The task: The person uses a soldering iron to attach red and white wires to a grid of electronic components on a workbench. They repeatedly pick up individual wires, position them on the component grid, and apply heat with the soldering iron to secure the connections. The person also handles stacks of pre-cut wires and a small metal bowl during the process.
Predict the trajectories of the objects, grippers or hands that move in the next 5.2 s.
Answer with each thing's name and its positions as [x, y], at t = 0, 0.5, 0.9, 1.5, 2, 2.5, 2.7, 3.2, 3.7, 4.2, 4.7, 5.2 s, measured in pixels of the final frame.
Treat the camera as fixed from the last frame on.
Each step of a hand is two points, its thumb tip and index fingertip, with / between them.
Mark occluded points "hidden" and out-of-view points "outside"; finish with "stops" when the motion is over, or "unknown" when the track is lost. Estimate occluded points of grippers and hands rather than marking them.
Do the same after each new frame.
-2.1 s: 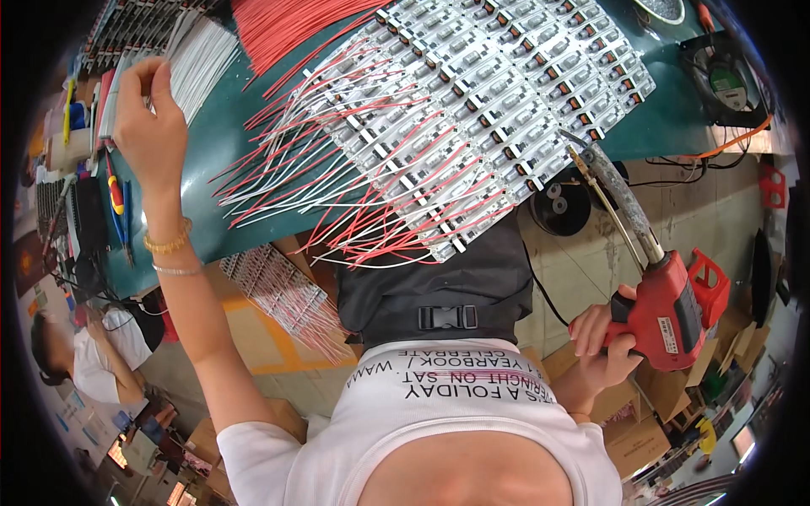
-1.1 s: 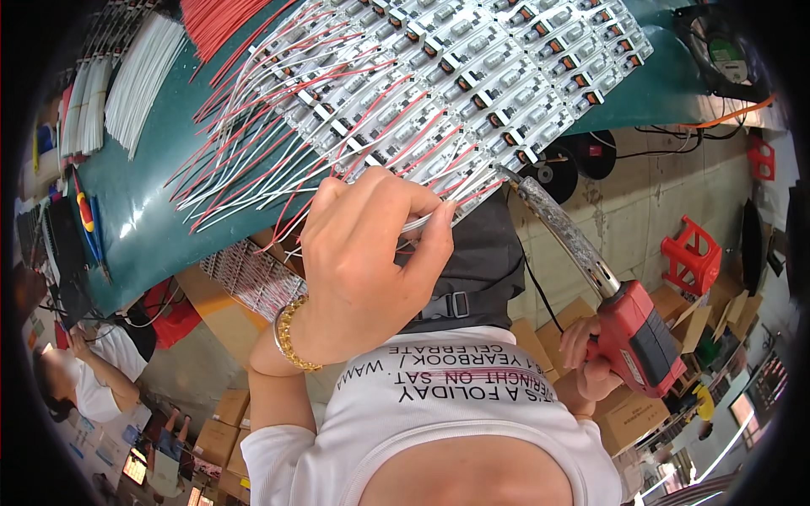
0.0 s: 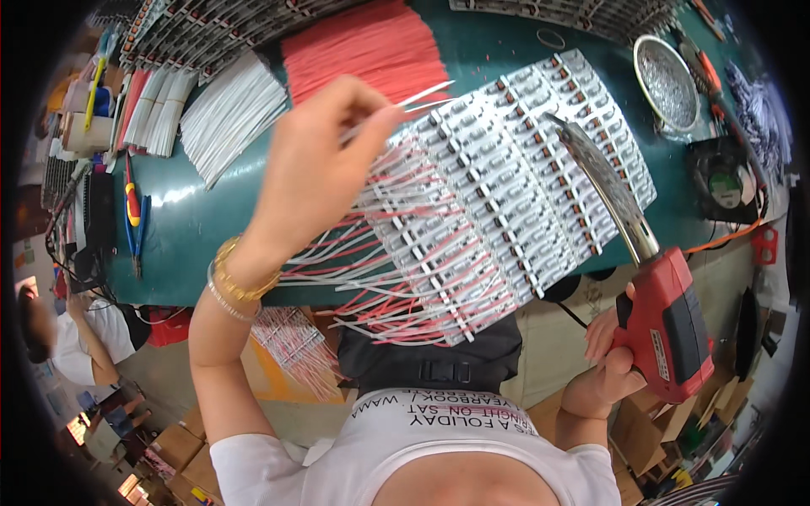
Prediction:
red soldering gun: [658, 286] [633, 185] [638, 194] [637, 196] [646, 219] [632, 230] [649, 236] [654, 228] [639, 236] [645, 238] [655, 237] [666, 260]
small bunch of white wires: [399, 108] [434, 110] [435, 109] [435, 111] [435, 141] [436, 141] [439, 142] [438, 121] [444, 149] [440, 148] hidden hidden
left hand: [390, 115]/[380, 119] [443, 107]/[428, 114] [445, 110]/[432, 113] [444, 110]/[433, 113] [448, 131]/[440, 130] [447, 134]/[437, 132] [449, 134]/[439, 132] [453, 127]/[443, 125] [461, 144]/[451, 142] [457, 142]/[448, 141] [444, 127]/[438, 102] [246, 115]/[243, 117]
right hand: [621, 364]/[638, 278] [633, 246]/[612, 218] [628, 255]/[615, 223] [623, 258]/[615, 221] [632, 283]/[625, 240] [593, 301]/[616, 264] [617, 300]/[625, 263] [641, 298]/[622, 239] [631, 301]/[613, 259] [628, 302]/[617, 254] [643, 308]/[624, 247] [649, 323]/[631, 264]

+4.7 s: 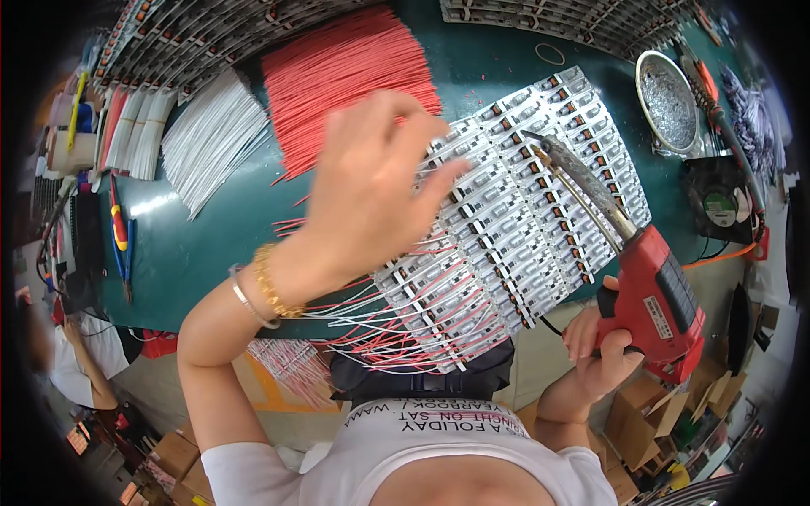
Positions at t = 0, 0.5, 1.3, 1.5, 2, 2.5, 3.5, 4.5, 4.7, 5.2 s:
red soldering gun: [645, 266] [655, 286] [633, 281] [622, 275] [620, 276] [637, 284] [626, 308] [623, 310] [619, 315] [641, 323]
small bunch of white wires: hidden [250, 131] [466, 176] [466, 179] [466, 177] [461, 175] [461, 196] [469, 213] [468, 213] [499, 195]
left hand: [434, 157]/[428, 132] [228, 138]/[225, 140] [468, 179]/[453, 181] [470, 180]/[455, 182] [468, 177]/[453, 179] [464, 174]/[454, 173] [468, 191]/[459, 188] [482, 209]/[477, 209] [483, 207]/[477, 208] [480, 200]/[480, 195]
right hand: [630, 339]/[614, 272] [636, 349]/[621, 287] [619, 351]/[602, 288] [610, 343]/[594, 293] [604, 343]/[600, 290] [619, 352]/[603, 287] [608, 362]/[597, 312] [602, 372]/[596, 317] [602, 371]/[595, 326] [614, 384]/[606, 316]

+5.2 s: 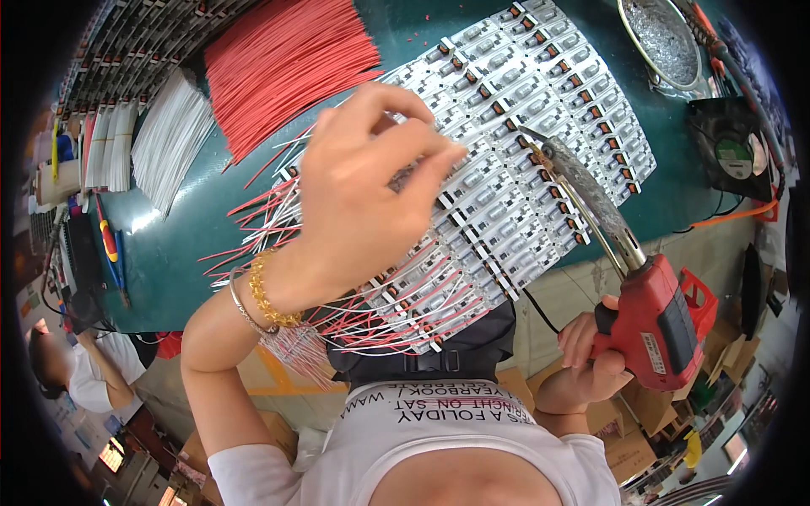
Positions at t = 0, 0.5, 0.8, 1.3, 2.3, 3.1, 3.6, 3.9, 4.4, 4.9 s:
red soldering gun: [649, 293] [639, 299] [628, 293] [649, 299] [640, 310] [633, 315] [648, 317] [666, 320] [664, 314] [664, 333]
small bunch of white wires: [458, 145] [440, 182] [439, 183] [474, 164] hidden [498, 200] hidden hidden hidden hidden
left hand: [436, 154]/[434, 148] [458, 181]/[447, 183] stops
right hand: [616, 370]/[609, 283] [613, 372]/[606, 292] [603, 362]/[598, 296] [621, 375]/[613, 290] [609, 382]/[609, 303] [610, 383]/[601, 317] [616, 388]/[613, 307] [635, 384]/[626, 309] [640, 375]/[628, 307] [633, 397]/[626, 322]

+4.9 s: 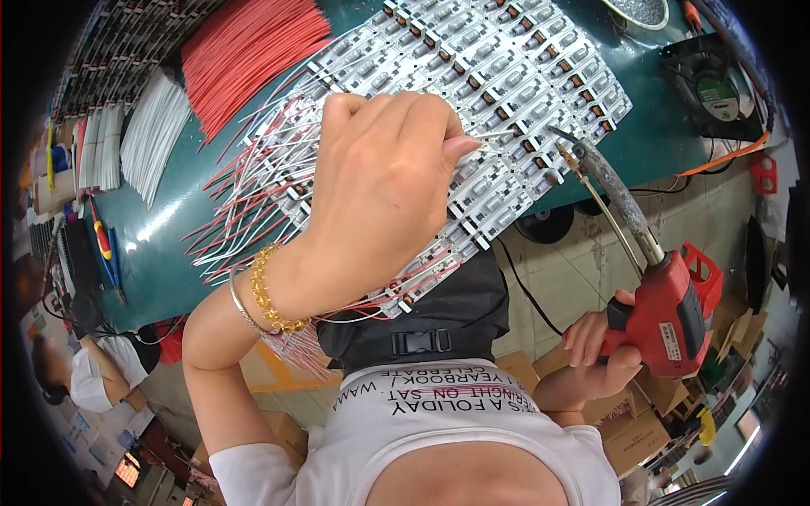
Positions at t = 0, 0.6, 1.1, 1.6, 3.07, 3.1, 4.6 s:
red soldering gun: [663, 288] [630, 280] [638, 290] [645, 300] [637, 309] [640, 312] [648, 322]
small bunch of white wires: [481, 137] [472, 145] [473, 146] [488, 167] [496, 178] [496, 178] [514, 196]
left hand: [451, 143]/[443, 141] [454, 155]/[447, 156] [454, 155]/[447, 156] [470, 172]/[459, 181] [472, 182]/[467, 189] [472, 182]/[467, 189] [488, 199]/[489, 200]
right hand: [634, 363]/[620, 280] [608, 360]/[590, 295] [600, 371]/[598, 282] [618, 375]/[611, 290] [607, 375]/[610, 315] [607, 378]/[612, 315] [624, 389]/[616, 309]

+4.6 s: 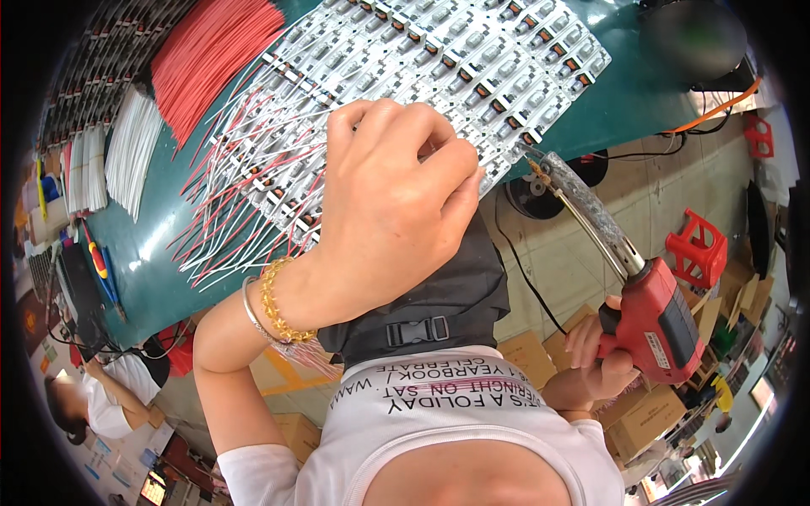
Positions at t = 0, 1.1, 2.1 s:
red soldering gun: [649, 295] [693, 256] [619, 176]
small metal bowl of solder scraps: hidden outside [205, 149]
left hand: [458, 175]/[457, 174] outside [282, 97]/[268, 111]
right hand: [627, 369]/[614, 282] [690, 292]/[676, 267] [616, 278]/[569, 213]

